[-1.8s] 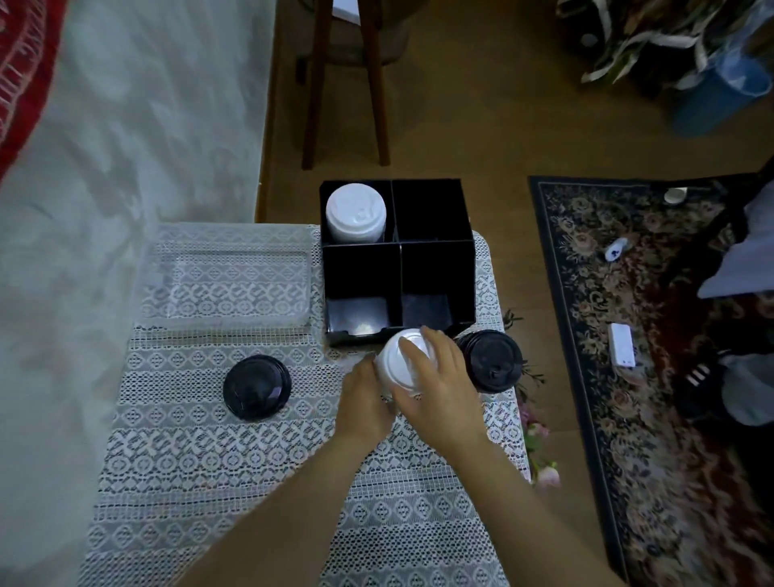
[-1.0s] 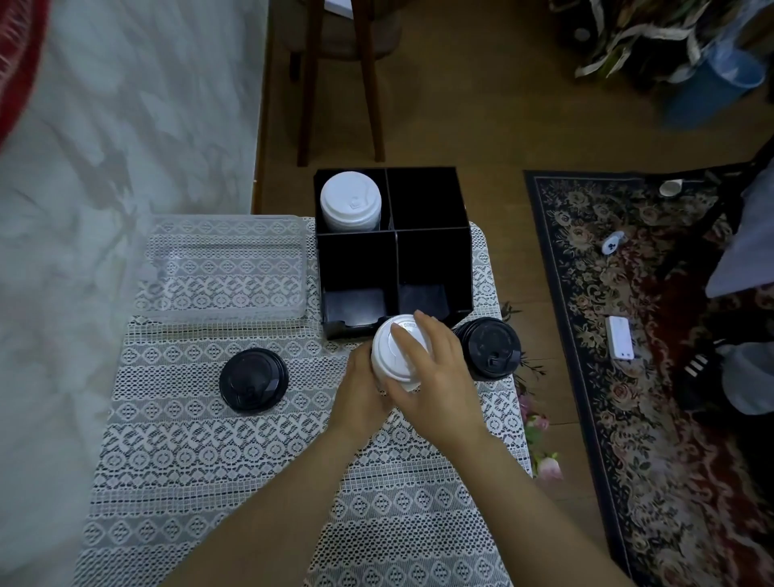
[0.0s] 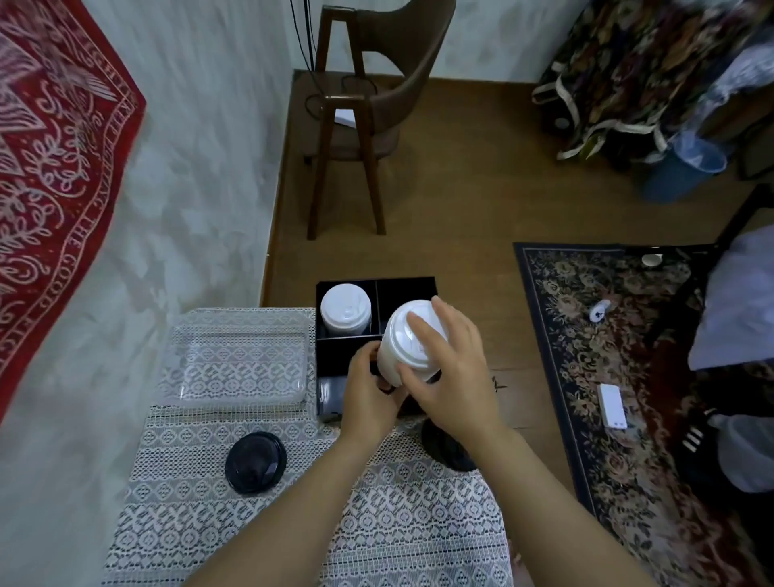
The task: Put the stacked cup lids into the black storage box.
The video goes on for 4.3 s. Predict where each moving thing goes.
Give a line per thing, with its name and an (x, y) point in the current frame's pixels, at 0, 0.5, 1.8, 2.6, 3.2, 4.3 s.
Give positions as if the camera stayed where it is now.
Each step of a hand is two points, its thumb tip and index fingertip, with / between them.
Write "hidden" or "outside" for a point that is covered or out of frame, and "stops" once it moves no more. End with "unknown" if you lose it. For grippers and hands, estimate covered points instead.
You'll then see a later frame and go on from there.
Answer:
stack of white cup lids: (411, 340) (420, 285) (414, 286) (408, 297) (406, 304) (406, 306)
left hand: (409, 367)/(394, 344) (392, 304)/(401, 299) (393, 278)/(418, 280) (400, 287)/(415, 290) (401, 292)/(416, 291) (412, 350)/(407, 308)
right hand: (400, 354)/(410, 314) (411, 298)/(417, 261) (402, 301)/(407, 272) (413, 312)/(406, 285) (421, 318)/(414, 305) (422, 354)/(419, 327)

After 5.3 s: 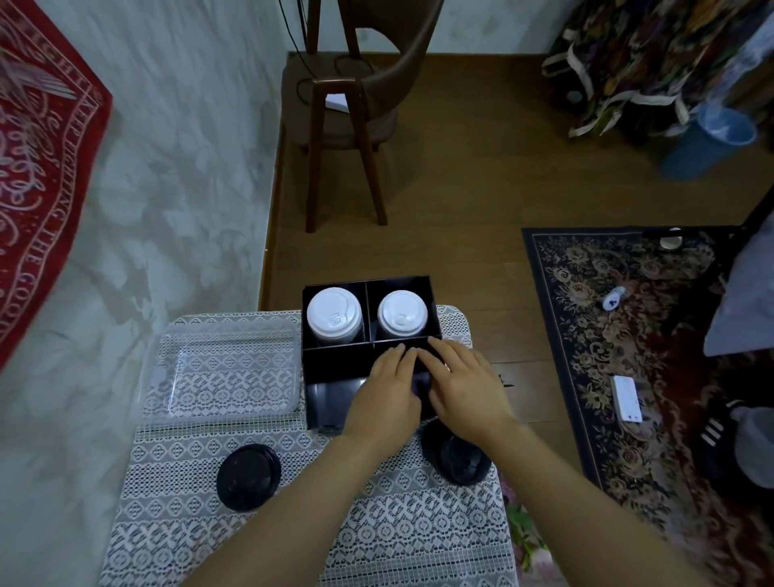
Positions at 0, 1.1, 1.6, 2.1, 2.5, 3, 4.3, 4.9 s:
tall stack of black cup lids: (458, 456) (454, 451) (458, 455) (448, 462) (410, 444) (344, 403) (346, 376) (349, 389)
left hand: (410, 383)/(410, 338) (419, 451)/(422, 442) (426, 442)/(443, 451) (415, 469)/(426, 478) (380, 460)/(388, 464) (323, 436)/(332, 436) (322, 389)/(350, 373) (327, 393)/(357, 391)
right hand: (432, 381)/(422, 352) (450, 483)/(456, 439) (459, 493)/(464, 450) (451, 501)/(461, 451) (402, 487)/(410, 433) (327, 454)/(323, 400) (343, 406)/(334, 370) (367, 417)/(352, 400)

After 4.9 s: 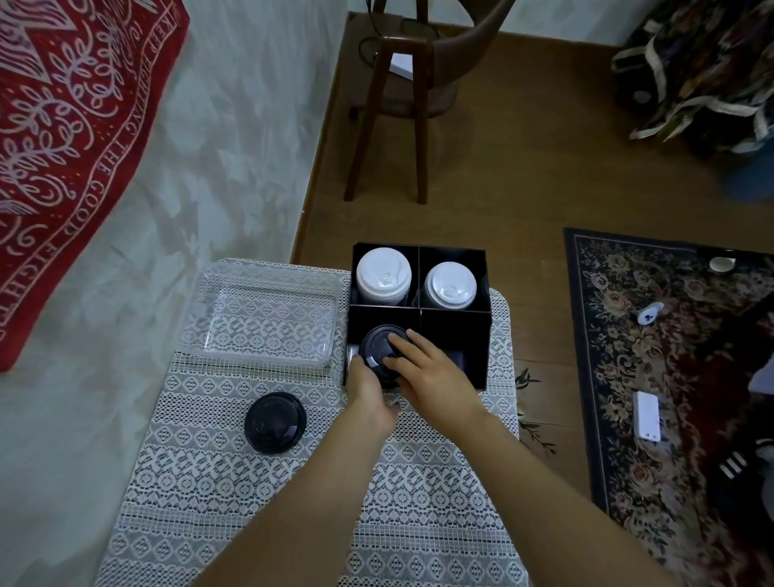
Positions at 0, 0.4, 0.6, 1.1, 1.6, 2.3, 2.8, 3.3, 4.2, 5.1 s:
short stack of black cup lids: (275, 422) (275, 422) (275, 422) (275, 422) (275, 422) (277, 421) (281, 422) (337, 439) (451, 381) (450, 351)
left hand: (366, 352)/(395, 355) (382, 386)/(368, 338) (371, 390)/(372, 337) (365, 395)/(372, 342) (342, 440)/(350, 373) (265, 449)/(255, 391) (271, 443)/(260, 386) (328, 459)/(320, 396) (446, 400)/(446, 335) (440, 371)/(443, 308)
right hand: (402, 382)/(390, 362) (409, 407)/(393, 360) (415, 419)/(398, 359) (417, 421)/(402, 359) (381, 431)/(368, 367) (283, 450)/(283, 393) (285, 445)/(288, 391) (339, 472)/(347, 409) (452, 418)/(479, 355) (457, 390)/(469, 328)

